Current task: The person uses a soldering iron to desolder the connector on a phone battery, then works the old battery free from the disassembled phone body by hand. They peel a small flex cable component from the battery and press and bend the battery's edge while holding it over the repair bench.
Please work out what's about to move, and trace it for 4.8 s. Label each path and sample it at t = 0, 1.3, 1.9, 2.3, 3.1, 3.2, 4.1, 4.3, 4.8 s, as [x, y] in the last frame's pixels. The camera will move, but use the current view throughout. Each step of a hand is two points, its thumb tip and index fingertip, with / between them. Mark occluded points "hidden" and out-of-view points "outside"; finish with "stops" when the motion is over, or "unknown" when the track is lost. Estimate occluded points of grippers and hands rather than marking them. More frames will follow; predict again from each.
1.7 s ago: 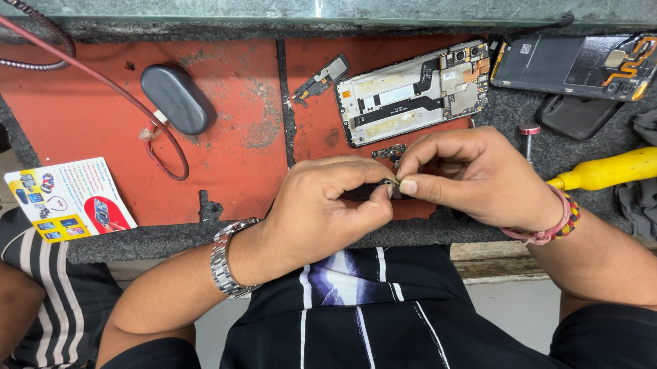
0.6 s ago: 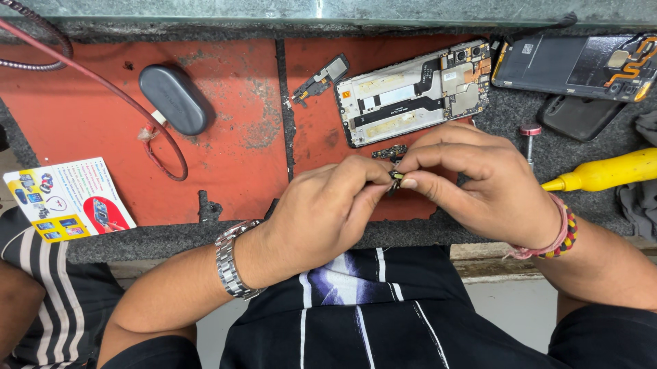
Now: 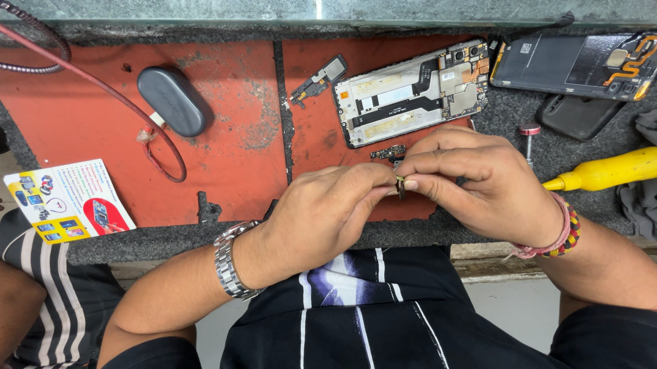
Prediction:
black phone battery: [398, 187] [389, 183] [393, 184] [389, 182] [382, 172] [382, 172] [383, 177] [384, 177] [380, 169]
left hand: [387, 198]/[387, 176] [379, 189]/[374, 173] [377, 197]/[370, 187] [374, 193]/[369, 184] [374, 180]/[381, 146] [376, 181]/[382, 149] [379, 188]/[387, 159] [380, 189]/[389, 162] [376, 179]/[379, 152]
right hand: [411, 184]/[403, 172] [406, 182]/[403, 167] [409, 185]/[403, 176] [405, 181]/[400, 177] [413, 178]/[408, 166] [412, 174]/[408, 164] [409, 170]/[409, 162] [409, 169]/[413, 162] [412, 166]/[410, 156]

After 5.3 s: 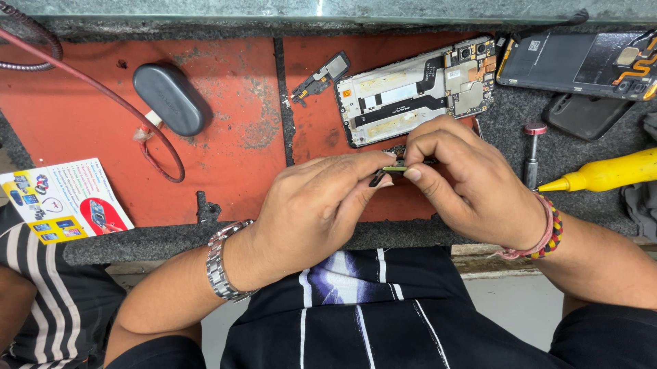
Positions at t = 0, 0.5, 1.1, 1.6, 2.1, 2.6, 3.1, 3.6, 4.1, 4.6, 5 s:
black phone battery: [384, 174] [366, 183] [382, 192] [371, 183] [366, 185] [369, 183] [373, 198] [369, 201] [368, 200] [367, 177] [374, 196]
left hand: [378, 184]/[384, 162] [372, 177]/[375, 134] [383, 248]/[409, 244] [376, 190]/[378, 141] [380, 186]/[382, 133] [384, 189]/[387, 137] [387, 194]/[388, 138] [384, 188]/[387, 137] [391, 197]/[393, 144] [386, 237]/[388, 232] [389, 267]/[379, 277]
right hand: [409, 172]/[415, 164] [419, 164]/[408, 164] [428, 225]/[448, 205] [417, 176]/[415, 168] [410, 171]/[412, 163] [407, 173]/[411, 166] [414, 184]/[409, 171] [421, 190]/[412, 173] [411, 187]/[405, 169] [419, 215]/[428, 195] [445, 252]/[442, 233]

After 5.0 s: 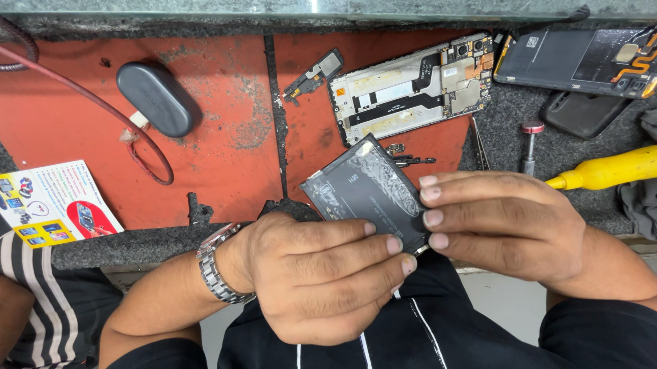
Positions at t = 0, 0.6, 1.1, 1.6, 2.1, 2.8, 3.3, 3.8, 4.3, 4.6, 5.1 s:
left hand: [383, 270]/[373, 280] [372, 264]/[385, 248] [386, 200]/[362, 129] [382, 188]/[392, 165] [388, 192]/[388, 142] [386, 210]/[394, 157] [385, 214]/[393, 161] [382, 212]/[391, 164] [381, 213]/[394, 167] [381, 212]/[394, 164] [378, 218]/[393, 165]
right hand: [440, 253]/[437, 234] [417, 238]/[428, 218] [410, 182]/[409, 171] [409, 167]/[405, 157] [394, 174]/[395, 161] [399, 187]/[395, 176] [411, 199]/[398, 183] [405, 199]/[393, 182] [404, 201]/[392, 183] [408, 198]/[394, 180] [411, 202]/[396, 184]

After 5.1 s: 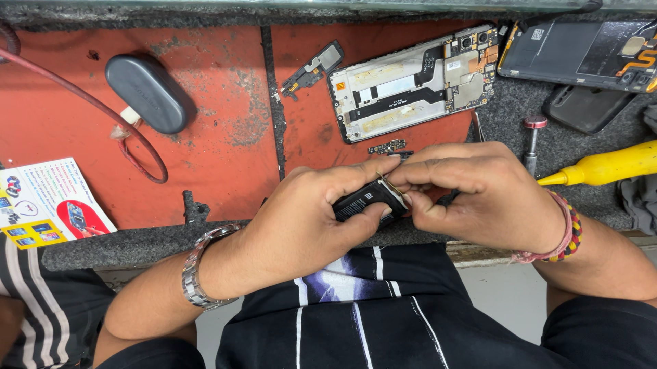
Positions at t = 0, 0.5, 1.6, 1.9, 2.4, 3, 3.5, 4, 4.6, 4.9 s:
black phone battery: [363, 204] [364, 204] [363, 199] [382, 208] [352, 186] [380, 180] [369, 193] [383, 213] [385, 206] [385, 202]
left hand: [378, 214]/[393, 160] [380, 215]/[397, 159] [381, 207]/[399, 150] [376, 214]/[408, 166] [379, 235]/[389, 235] [379, 198]/[398, 186] [368, 219]/[382, 154] [365, 222]/[387, 185] [365, 215]/[389, 178] [368, 210]/[390, 177]
right hand: [411, 198]/[396, 179] [413, 198]/[399, 176] [419, 187]/[414, 166] [419, 185]/[426, 171] [431, 200]/[460, 194] [431, 197]/[421, 166] [432, 192]/[424, 161] [437, 170]/[441, 153] [433, 165]/[439, 150] [432, 165]/[437, 150]

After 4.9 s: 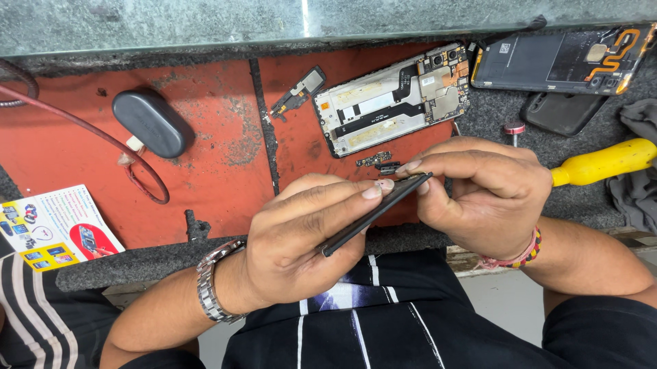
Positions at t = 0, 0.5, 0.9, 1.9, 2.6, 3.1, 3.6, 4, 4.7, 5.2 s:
black phone battery: [376, 213] [352, 186] [353, 191] [346, 178] [353, 191] [358, 201] [358, 207] [351, 202] [352, 179] [352, 179]
left hand: [360, 221]/[375, 189] [345, 205]/[342, 161] [345, 205]/[343, 172] [344, 195]/[317, 177] [359, 204]/[360, 172] [363, 210]/[364, 191] [365, 216]/[365, 200] [364, 214]/[363, 196] [354, 231]/[375, 223] [355, 236]/[373, 231]
right hand: [420, 175]/[424, 160] [424, 183]/[422, 169] [422, 196]/[408, 186] [404, 189]/[415, 165] [397, 191]/[403, 175] [395, 200]/[405, 185] [394, 204]/[400, 192] [393, 201]/[401, 189] [420, 215]/[402, 155] [420, 203]/[410, 158]

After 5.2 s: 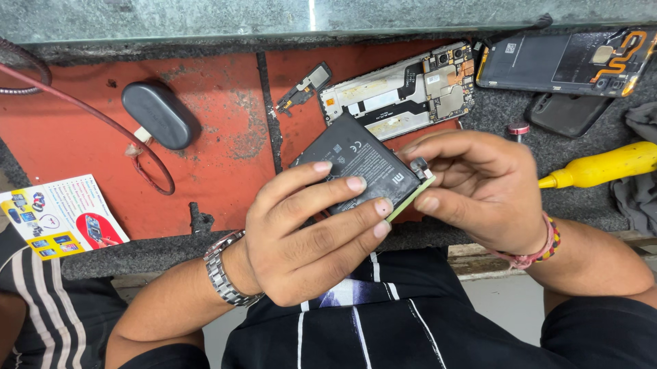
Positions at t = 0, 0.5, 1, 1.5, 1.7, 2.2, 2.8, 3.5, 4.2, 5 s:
black phone battery: [357, 174] [372, 189] [376, 194] [367, 200] [365, 198] [357, 177] [366, 193] [394, 230] [354, 194] [361, 178]
left hand: [360, 232]/[378, 227] [370, 227]/[364, 209] [359, 211]/[357, 194] [348, 202]/[349, 185] [347, 200]/[348, 183] [365, 235]/[376, 226] [370, 233]/[366, 215] [370, 248]/[381, 234] [374, 247]/[382, 236] [394, 240]/[393, 219]
right hand: [426, 200]/[416, 154] [427, 190]/[421, 166] [425, 206]/[414, 180] [420, 198]/[416, 176] [417, 201]/[416, 173] [430, 206]/[419, 169] [407, 209]/[410, 194] [404, 235]/[404, 221] [404, 221]/[412, 212] [416, 197]/[411, 174]

